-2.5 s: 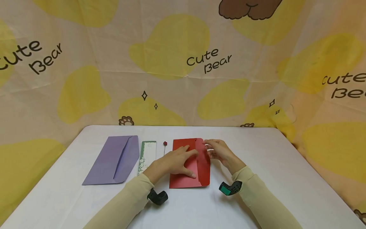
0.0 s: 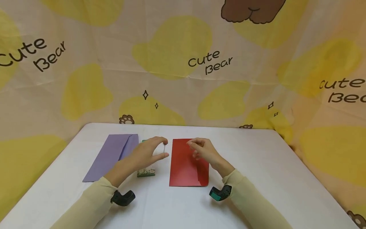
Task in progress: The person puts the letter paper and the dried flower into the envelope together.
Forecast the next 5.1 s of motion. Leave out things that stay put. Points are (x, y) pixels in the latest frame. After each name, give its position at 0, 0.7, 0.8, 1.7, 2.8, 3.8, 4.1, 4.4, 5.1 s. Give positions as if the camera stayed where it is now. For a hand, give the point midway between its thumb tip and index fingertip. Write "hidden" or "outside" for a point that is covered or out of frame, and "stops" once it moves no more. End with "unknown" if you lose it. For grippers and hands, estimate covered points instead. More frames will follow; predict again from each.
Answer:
left hand: (166, 149) (136, 144) (133, 143) (124, 144) (123, 151) (121, 158) (118, 158) stops
right hand: (186, 144) (165, 149) (162, 150) (150, 152) (138, 154) (130, 156) stops

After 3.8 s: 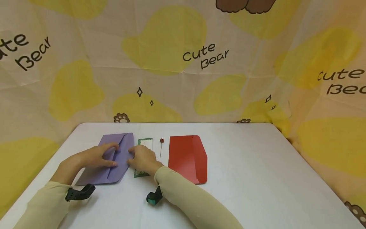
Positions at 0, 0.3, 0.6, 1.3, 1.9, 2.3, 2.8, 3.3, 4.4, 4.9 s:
green-bordered folded letter paper: (146, 144) (146, 144) (146, 144) (146, 144) (146, 144) (146, 144) (146, 144) (146, 144) (140, 161) (138, 160)
right hand: (125, 156) (125, 158) (126, 158) (127, 157) (136, 159) (138, 160) (142, 161) (143, 167) (142, 168) (142, 165)

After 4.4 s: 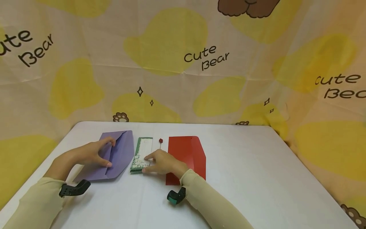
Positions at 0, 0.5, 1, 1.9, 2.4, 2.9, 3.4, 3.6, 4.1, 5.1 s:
green-bordered folded letter paper: (142, 155) (142, 153) (143, 152) (143, 149) (141, 147) (135, 151) (127, 153) (126, 153) (121, 151) (115, 152)
right hand: (141, 166) (141, 163) (145, 159) (145, 149) (142, 148) (137, 152) (130, 153) (128, 153) (125, 151) (117, 151)

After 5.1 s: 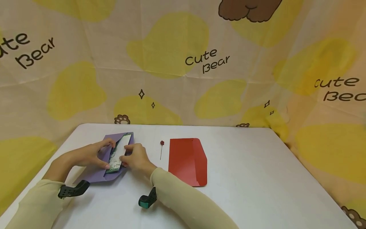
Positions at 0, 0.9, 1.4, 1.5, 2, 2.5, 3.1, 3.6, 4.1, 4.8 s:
right hand: (119, 153) (118, 152) (117, 152) (118, 152) (115, 153) (112, 154) (110, 155) (116, 154) (121, 154) (135, 151)

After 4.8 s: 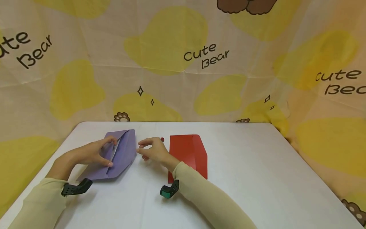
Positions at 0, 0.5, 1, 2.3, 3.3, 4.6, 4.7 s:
right hand: (135, 148) (144, 144) (155, 139) (159, 145) (159, 147) stops

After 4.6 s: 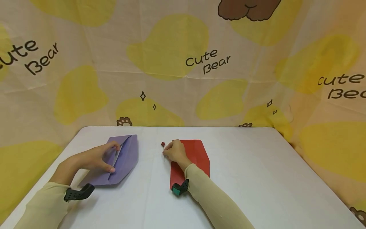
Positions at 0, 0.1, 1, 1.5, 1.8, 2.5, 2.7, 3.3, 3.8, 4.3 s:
red dried flower: (164, 150) (163, 150) (162, 141) (155, 142) (153, 143) (149, 144) (147, 144) (141, 145) (138, 147) (135, 148)
right hand: (162, 153) (162, 154) (160, 145) (152, 146) (151, 147) (146, 148) (144, 148) (138, 149) (134, 152) (134, 151)

